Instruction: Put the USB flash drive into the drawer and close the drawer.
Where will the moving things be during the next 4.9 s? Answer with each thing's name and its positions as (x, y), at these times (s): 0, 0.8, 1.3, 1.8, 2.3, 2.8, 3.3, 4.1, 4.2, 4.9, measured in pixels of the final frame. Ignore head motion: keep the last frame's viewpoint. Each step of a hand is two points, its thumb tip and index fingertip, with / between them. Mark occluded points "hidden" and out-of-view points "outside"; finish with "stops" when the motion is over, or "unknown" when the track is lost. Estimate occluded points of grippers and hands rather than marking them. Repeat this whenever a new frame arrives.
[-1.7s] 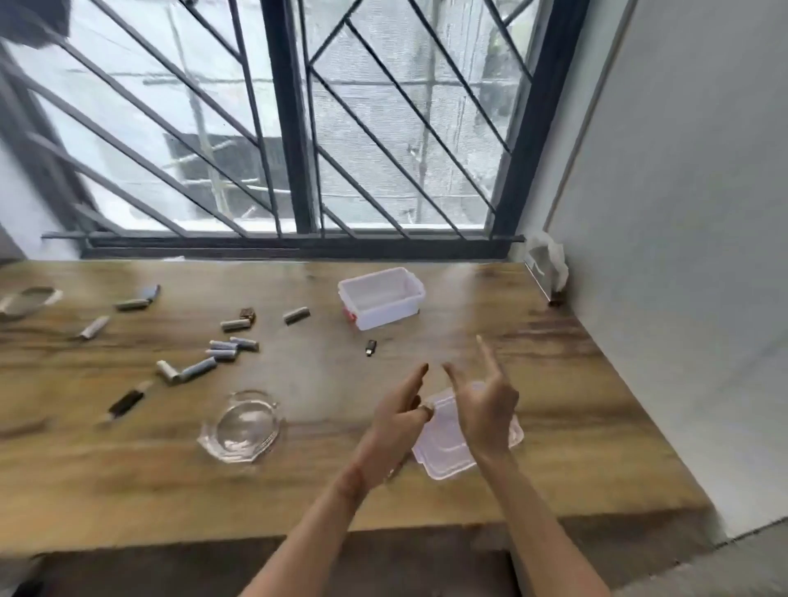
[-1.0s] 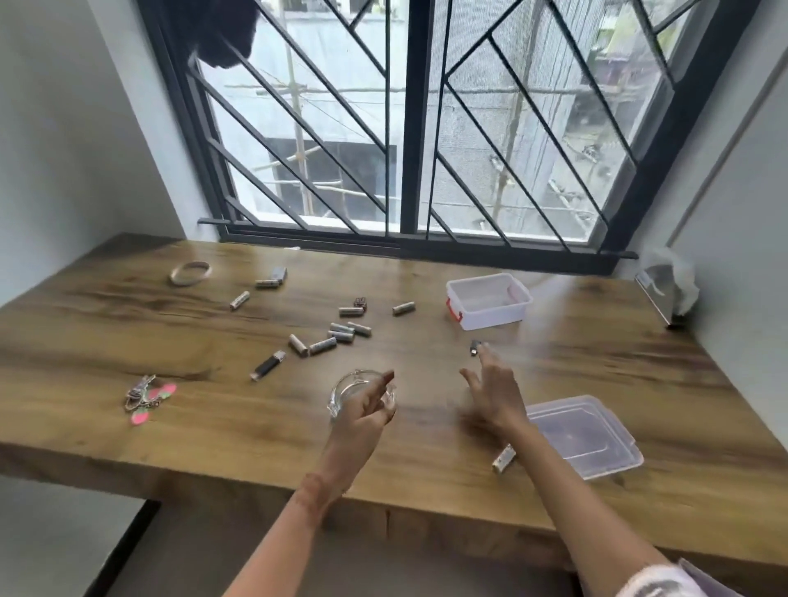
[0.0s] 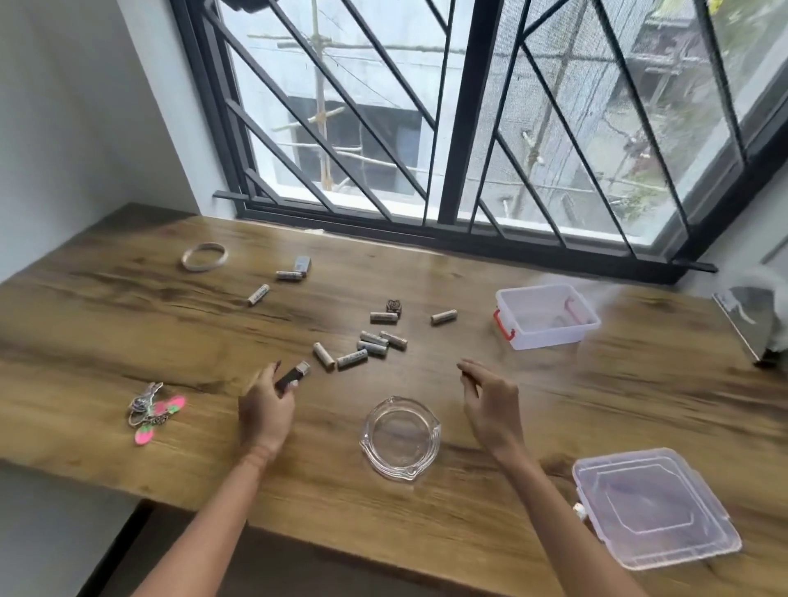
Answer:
long black USB flash drive: (291, 378) (361, 417) (384, 536) outside outside outside outside outside outside outside
small black USB drive: hidden hidden (399, 550) outside outside outside outside outside outside outside
wooden drawer: (394, 574) (394, 574) (394, 574) (394, 574) (394, 574) outside outside outside outside outside
left hand: (293, 383)/(278, 362) (364, 440)/(369, 424) (398, 570)/(404, 549) outside outside outside outside outside outside outside
right hand: (466, 379)/(461, 363) (387, 437)/(383, 410) (407, 566)/(405, 526) outside outside outside outside outside outside outside

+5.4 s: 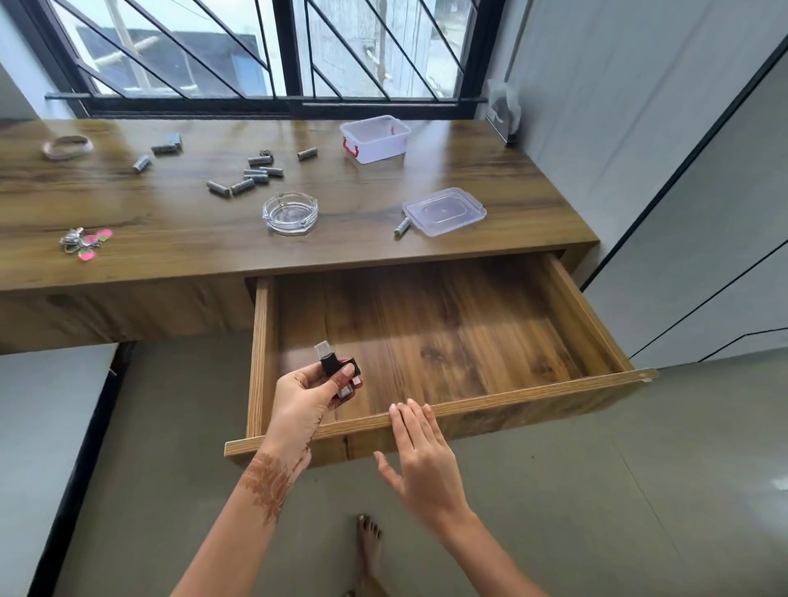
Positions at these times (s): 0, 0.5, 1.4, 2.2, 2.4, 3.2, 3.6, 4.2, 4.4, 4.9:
long black USB flash drive: (331, 366) (333, 385) (413, 343) (428, 352) (429, 354) (432, 364) (432, 364) (432, 364) (432, 364) hidden
small black USB drive: (355, 373) (357, 392) (432, 352) (438, 361) (440, 360) (443, 363) (443, 363) (443, 363) (443, 363) hidden
wooden drawer: (449, 421) (455, 441) (466, 429) (466, 429) (466, 429) (450, 436) (448, 442) (432, 375) (430, 349) (417, 295)
left hand: (352, 369)/(347, 361) (353, 389)/(351, 380) (426, 349)/(417, 343) (438, 359)/(414, 359) (430, 354)/(413, 359) (410, 461)/(390, 435) (386, 502)/(370, 443) (359, 444)/(352, 379) (352, 420)/(352, 354) (336, 356)/(340, 305)
right hand: (380, 453)/(395, 414) (387, 469)/(398, 430) (433, 355)/(435, 352) (440, 353)/(441, 355) (443, 350)/(444, 352) (429, 444)/(439, 408) (433, 473)/(454, 431) (411, 410)/(436, 369) (404, 386)/(429, 347) (393, 327)/(412, 300)

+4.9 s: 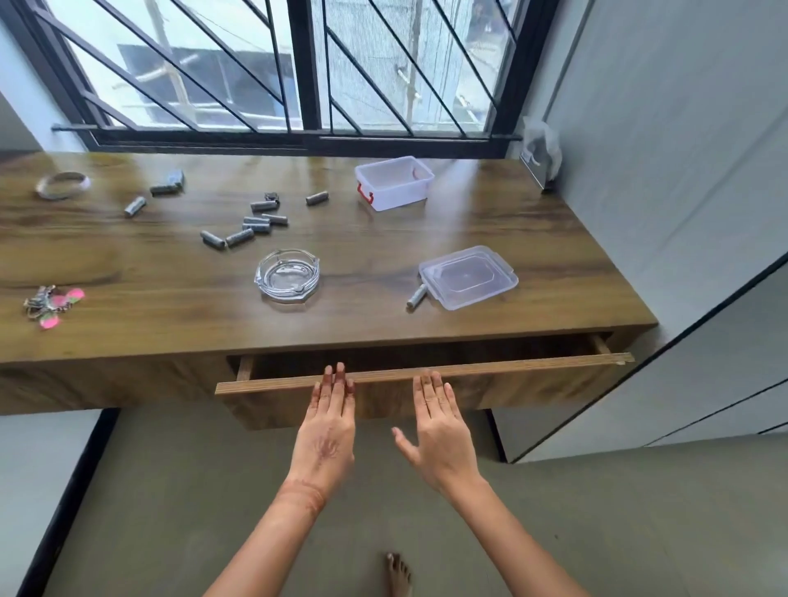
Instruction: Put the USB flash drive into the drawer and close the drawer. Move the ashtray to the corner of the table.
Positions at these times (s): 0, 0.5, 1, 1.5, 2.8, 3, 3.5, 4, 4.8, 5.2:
wooden drawer: (428, 388) (428, 359) (425, 354) (419, 348) (379, 334) (379, 334) (379, 334) hidden hidden hidden
clear glass ashtray: (288, 276) (288, 276) (288, 276) (288, 276) (288, 276) (288, 276) (306, 257) (404, 169) (505, 163) (505, 168)
left hand: (326, 459)/(336, 392) (329, 398)/(342, 364) (328, 337)/(329, 327) (323, 350)/(327, 324) (284, 324)/(263, 290) (280, 303)/(253, 271) (289, 279)/(274, 242) (392, 191)/(387, 153) (495, 178)/(504, 148) (495, 180)/(501, 150)
right hand: (397, 429)/(423, 388) (409, 385)/(418, 347) (436, 338)/(420, 319) (442, 327)/(423, 318) (355, 294)/(379, 276) (319, 286)/(344, 261) (305, 281)/(334, 237) (396, 192)/(431, 156) (488, 175)/(526, 167) (486, 182)/(526, 175)

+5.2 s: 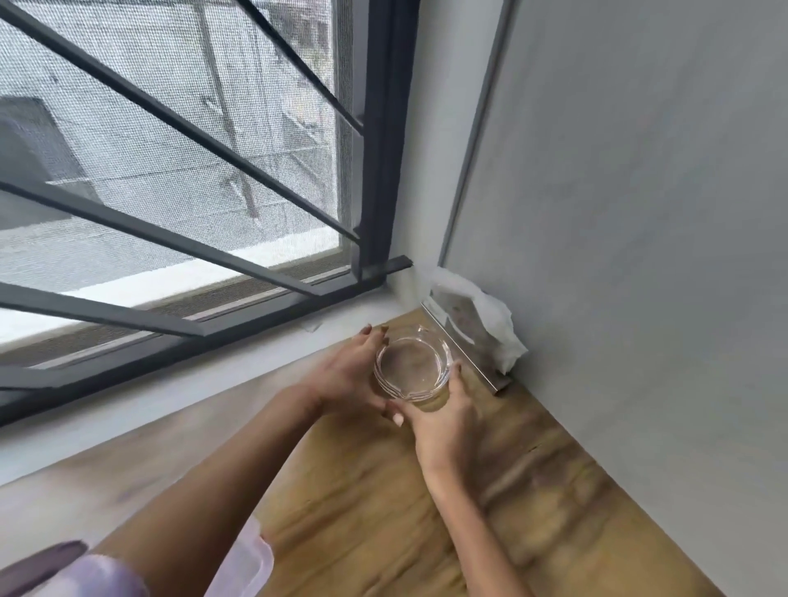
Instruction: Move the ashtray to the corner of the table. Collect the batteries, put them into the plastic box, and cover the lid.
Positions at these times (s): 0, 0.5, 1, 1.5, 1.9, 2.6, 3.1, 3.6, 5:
silver-white battery: outside outside outside outside outside outside outside (192, 544) (215, 554)
left hand: (409, 416)/(392, 322) (416, 418)/(381, 324) outside/(298, 462) unknown
right hand: (388, 401)/(453, 358) (385, 399)/(460, 358) (337, 566)/(443, 448) outside outside unknown

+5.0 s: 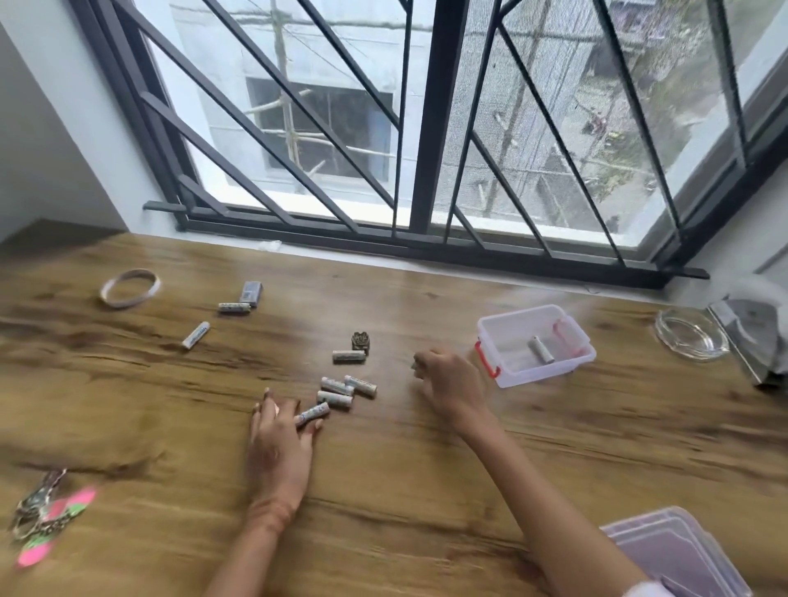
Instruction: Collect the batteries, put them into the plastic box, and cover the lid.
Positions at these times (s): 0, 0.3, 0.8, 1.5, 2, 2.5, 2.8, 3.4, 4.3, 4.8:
silver-white battery: (419, 364) (427, 372) (479, 360) (554, 326) (549, 337) (544, 349) stops
silver-white battery: (276, 415) (276, 415) (276, 415) (276, 415) (276, 415) (276, 415) (469, 360) (450, 372) (494, 356) (514, 349)
silver-white battery: (311, 414) (310, 410) (326, 399) (530, 331) (533, 339) (530, 346) stops
silver-white battery: (335, 399) (335, 399) (335, 399) (335, 399) (335, 399) (335, 399) (339, 400) (347, 404) (526, 342) (504, 350)
left hand: (314, 428)/(296, 412) (309, 428)/(303, 418) (322, 410)/(312, 396) (525, 332)/(516, 345) (529, 330)/(511, 341) (459, 345)/(451, 329) (368, 397)/(362, 376) (350, 402)/(352, 395) (518, 325)/(515, 337) (491, 324)/(493, 328)
right hand: (428, 369)/(417, 367) (424, 374)/(423, 368) (474, 366)/(476, 354) (544, 329)/(553, 336) (535, 340)/(540, 344) (495, 342)/(493, 352) (471, 413)/(462, 398) (449, 378)/(447, 367) (537, 340)/(529, 342) (533, 327)/(524, 318)

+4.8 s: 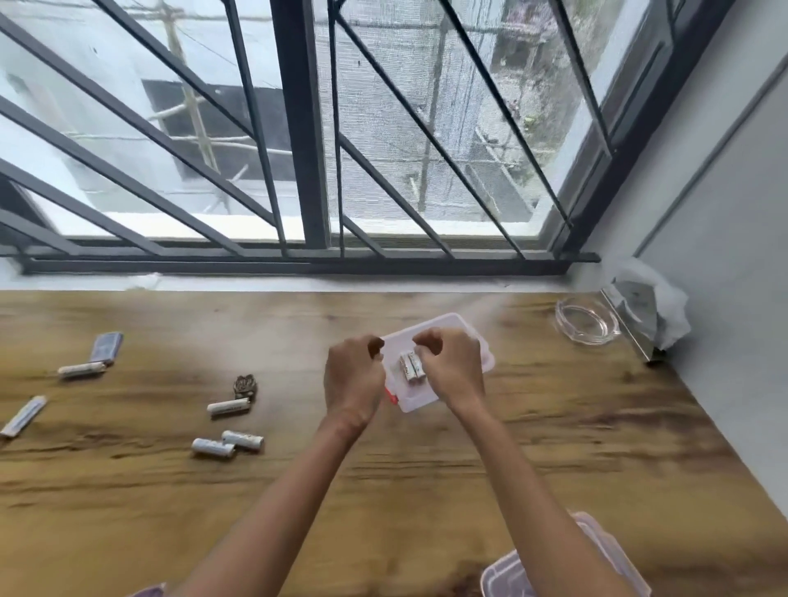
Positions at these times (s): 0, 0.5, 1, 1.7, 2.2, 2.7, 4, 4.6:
silver-white battery: (243, 439) (243, 439) (225, 464) (255, 436) (379, 373) hidden hidden hidden
silver-white battery: (229, 406) (229, 406) (223, 422) (307, 428) (425, 353) hidden hidden hidden
left hand: (378, 350)/(384, 352) (214, 462)/(232, 433) (211, 490)/(228, 451) (262, 458)/(247, 456) (385, 371)/(386, 376) (420, 355)/(409, 357) (35, 414)/(39, 406) (24, 403)/(19, 406)
right hand: (425, 345)/(416, 336) (262, 420)/(251, 399) (230, 425)/(228, 423) (301, 428)/(305, 420) (419, 352)/(422, 344) (441, 353)/(433, 349) (88, 395)/(94, 376) (57, 421)/(62, 404)

